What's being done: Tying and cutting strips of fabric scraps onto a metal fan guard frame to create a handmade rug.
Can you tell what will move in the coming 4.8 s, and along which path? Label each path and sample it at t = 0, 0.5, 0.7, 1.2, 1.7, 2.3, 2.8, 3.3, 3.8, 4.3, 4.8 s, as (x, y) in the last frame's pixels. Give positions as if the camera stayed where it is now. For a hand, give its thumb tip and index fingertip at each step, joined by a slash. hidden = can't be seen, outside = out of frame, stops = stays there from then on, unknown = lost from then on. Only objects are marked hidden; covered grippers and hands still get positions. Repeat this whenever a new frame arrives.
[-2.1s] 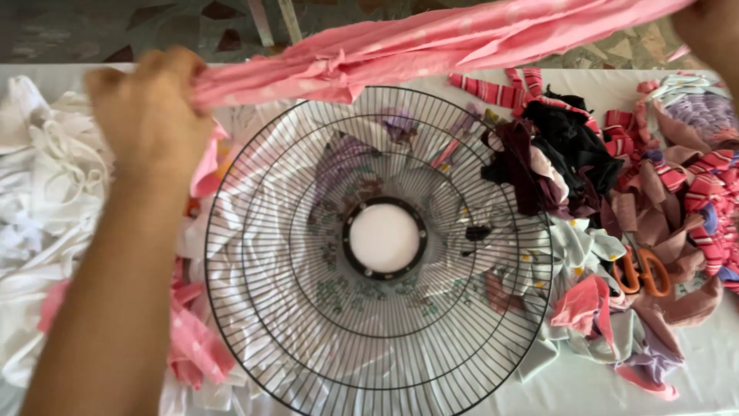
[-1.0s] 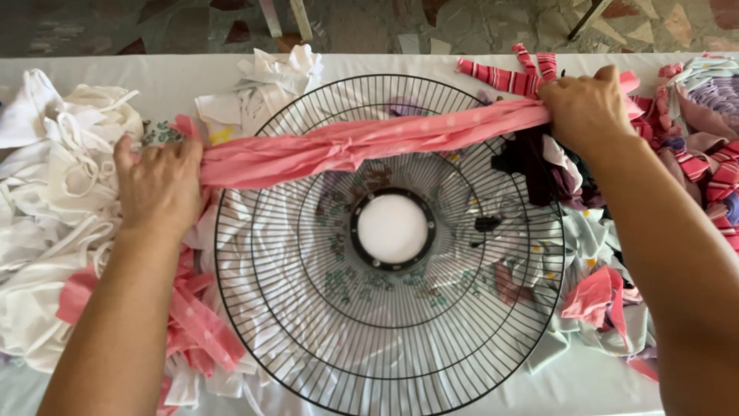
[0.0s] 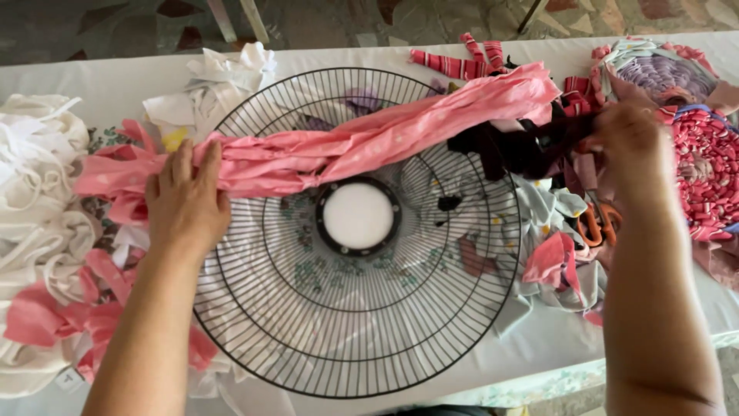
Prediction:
long dark maroon fabric strip: (537, 144) (492, 241) (370, 307) (153, 301) (185, 317) (243, 279) (144, 218) (140, 236) (144, 281) (143, 291) (155, 270)
maroon fabric strip with button: hidden hidden hidden hidden hidden (482, 200) (473, 174) (460, 191) (487, 205) (354, 255) (379, 328)
left hand: (221, 194)/(212, 143) (434, 281)/(460, 233) (307, 269)/(326, 276) outside (111, 238)/(78, 212) (135, 234)/(135, 221) (1, 224)/outside (11, 254)/(5, 230) (414, 238)/(388, 160) (440, 263)/(463, 265) (373, 268)/(376, 242)
right hand: (608, 132)/(595, 125) (398, 332)/(392, 311) (455, 305)/(455, 283) (543, 216)/(545, 202) (442, 231)/(441, 206) (592, 160)/(584, 155) unknown

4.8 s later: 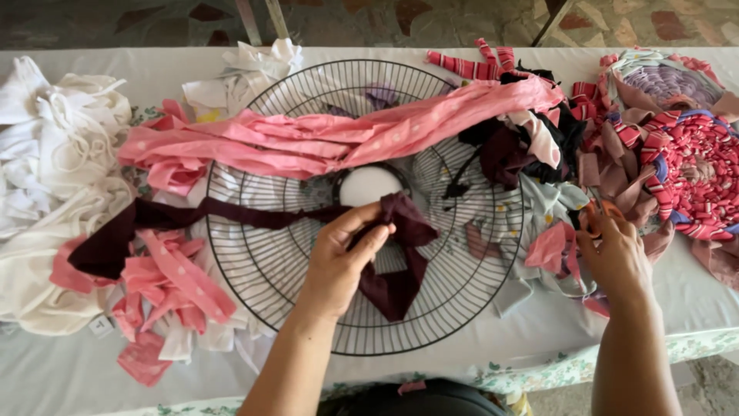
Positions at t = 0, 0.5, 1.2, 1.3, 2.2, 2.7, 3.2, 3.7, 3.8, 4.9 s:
maroon fabric strip with button: (387, 289) (371, 288) (362, 222) (377, 227) stops
orange-handled scissors: (598, 210) (600, 212) (665, 247) (615, 227) (476, 243) (469, 244) (468, 245) (474, 248) (468, 253) (445, 266)
left hand: (385, 234)/(389, 210) (362, 230)/(364, 220) (400, 254)/(405, 240) (418, 268)/(422, 261) (420, 278)/(422, 277) (408, 270)/(408, 270) (411, 276)/(412, 273) (412, 272)/(409, 270) (413, 273)/(410, 272) (405, 301)/(412, 288)
right hand: (580, 238)/(598, 211) (592, 220)/(617, 230) (606, 262)/(606, 268) (542, 278)/(553, 288) (443, 295)/(444, 287) (434, 295)/(430, 279) (434, 291)/(433, 285) (437, 292)/(435, 279) (434, 299)/(431, 287) (433, 309)/(437, 301)

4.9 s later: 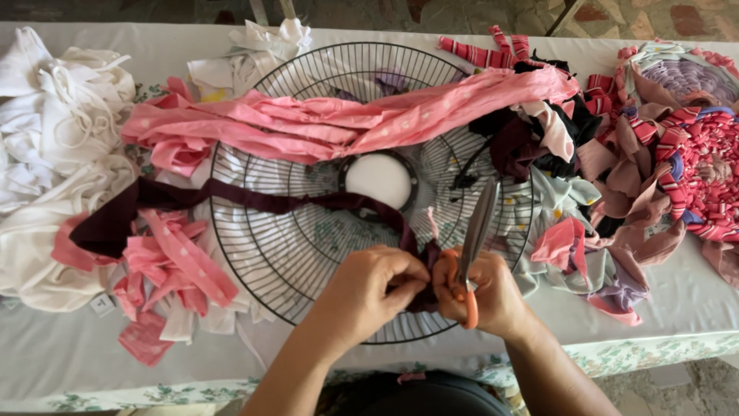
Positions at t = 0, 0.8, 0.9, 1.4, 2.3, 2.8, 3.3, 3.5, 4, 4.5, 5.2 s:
orange-handled scissors: (468, 260) (475, 254) (491, 244) (470, 264) (464, 264) (482, 263) (469, 263) (482, 266) (484, 243) (493, 248) (495, 246)
left hand: (414, 294)/(422, 280) (416, 259)/(420, 256) (411, 254)/(410, 246) (420, 266)/(419, 251) (419, 283)/(422, 276) (411, 275)/(414, 267) (427, 287)/(430, 279) (428, 280)/(431, 277) (417, 275)/(418, 252) (416, 264)/(415, 260) (401, 245)/(411, 239)
right hand: (441, 303)/(446, 295) (437, 287)/(441, 279) (446, 273)/(443, 257) (436, 273)/(437, 256) (443, 284)/(442, 272) (438, 283)/(444, 273) (449, 302)/(450, 290) (447, 294)/(451, 281) (457, 274)/(469, 270) (452, 266)/(460, 259) (450, 261)/(459, 251)

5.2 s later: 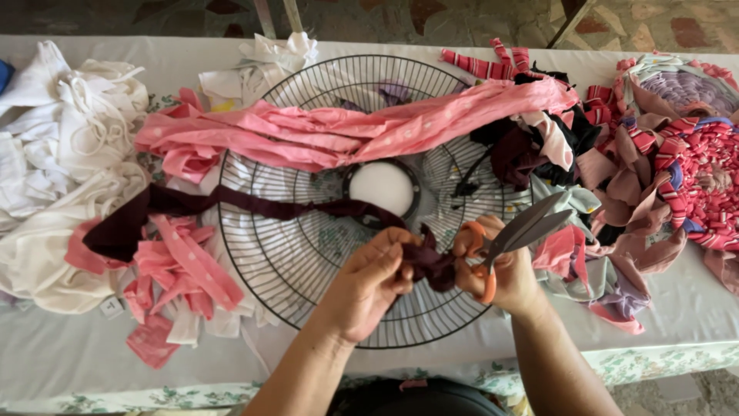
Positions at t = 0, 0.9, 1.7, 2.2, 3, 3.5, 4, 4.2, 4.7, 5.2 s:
long dark maroon fabric strip: (208, 199) (211, 196) (207, 200) (203, 207) (232, 235) (249, 240) (253, 237) (256, 235) (262, 226) (263, 229)
maroon fabric strip with button: (388, 218) (398, 224) (400, 245) (413, 263) (494, 237) (537, 212) (537, 211) (537, 211) (549, 195) (543, 206)
short maroon fabric scrap: (436, 266) (448, 240) (559, 247) (633, 252) stops
orange-handled scissors: (494, 250) (520, 233) (637, 185) (438, 246) (687, 186) (484, 225) (464, 221) (443, 210) (450, 177) (444, 204)
left hand: (403, 247)/(413, 242) (412, 256)/(425, 267) (411, 301)/(414, 286) (293, 220)/(295, 203) (387, 231)/(401, 244) (434, 249)/(428, 270) (422, 245)/(423, 238) (421, 233)/(414, 225) (418, 213)/(412, 206) (423, 225)/(411, 216)
right hand: (450, 264)/(460, 254) (458, 271)/(475, 258) (622, 218)/(644, 203) (453, 274)/(456, 244) (643, 177)/(654, 174) (437, 273)/(448, 255) (423, 253)/(439, 241) (417, 240)/(430, 227) (442, 204)/(442, 189) (428, 229)/(437, 220)

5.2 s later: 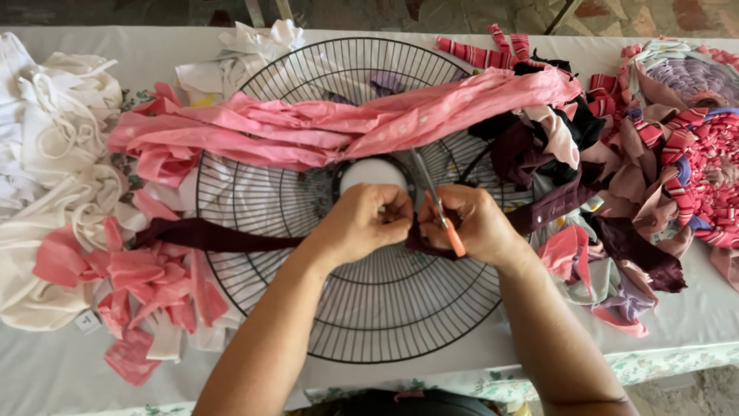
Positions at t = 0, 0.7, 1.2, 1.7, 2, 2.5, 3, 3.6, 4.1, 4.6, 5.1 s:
maroon fabric strip with button: (543, 210) (540, 211) (538, 212) (538, 212) (537, 213) (541, 211) (542, 210) (544, 206) (419, 183) (424, 203) (439, 218)
orange-handled scissors: (438, 208) (461, 206) (443, 214) (440, 218) (447, 218) (480, 203) (438, 223) (482, 192) (474, 183) stops
left hand: (415, 233)/(403, 223) (420, 232)/(417, 224) (415, 229)/(414, 219) (416, 248)/(410, 234) (423, 241)/(413, 230) (423, 231)/(421, 227) (412, 233)/(414, 217) (418, 211)/(421, 210) (384, 172)/(384, 166) (394, 187)/(400, 168) (418, 225)/(423, 198)
right hand: (421, 235)/(430, 226) (432, 237)/(451, 229) (424, 236)/(438, 229) (423, 234)/(445, 232) (425, 232)/(445, 228) (442, 235)/(458, 225) (419, 240)/(448, 227) (443, 220)/(464, 216) (440, 220)/(444, 202) (440, 216)/(445, 203) (436, 211)/(443, 205)

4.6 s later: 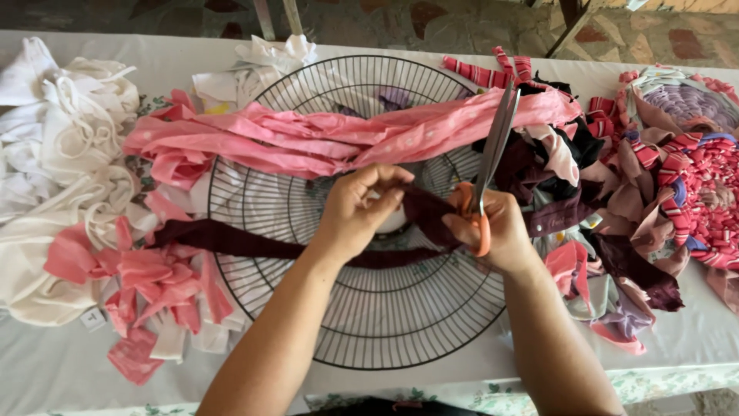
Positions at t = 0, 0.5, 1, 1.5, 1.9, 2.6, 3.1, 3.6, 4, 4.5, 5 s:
maroon fabric strip with button: (430, 211) (444, 227) (425, 204) (433, 219) (418, 198) (418, 224) (398, 183) (533, 203) (446, 204) (440, 206) (447, 215)
orange-handled scissors: (479, 192) (477, 190) (468, 188) (474, 184) (487, 176) (474, 201) (474, 196) (491, 193) (508, 175) (517, 166) (499, 174)
left hand: (402, 195)/(408, 177) (424, 233)/(429, 207) (405, 188)/(413, 190) (430, 235)/(435, 183) (380, 153)/(381, 158) (410, 192)/(390, 216) (228, 126)/(258, 139) (452, 201)/(434, 210) (443, 203)/(438, 197) (432, 189)/(430, 192) (443, 205)/(440, 214)
right hand: (444, 225)/(450, 213) (441, 220)/(447, 215) (440, 216)/(450, 219) (445, 205)/(453, 212) (450, 195)/(452, 190) (430, 231)/(436, 215) (428, 227)/(435, 213) (441, 224)/(453, 219) (460, 199)/(465, 196) (473, 188)/(476, 187) (451, 201)/(459, 194)

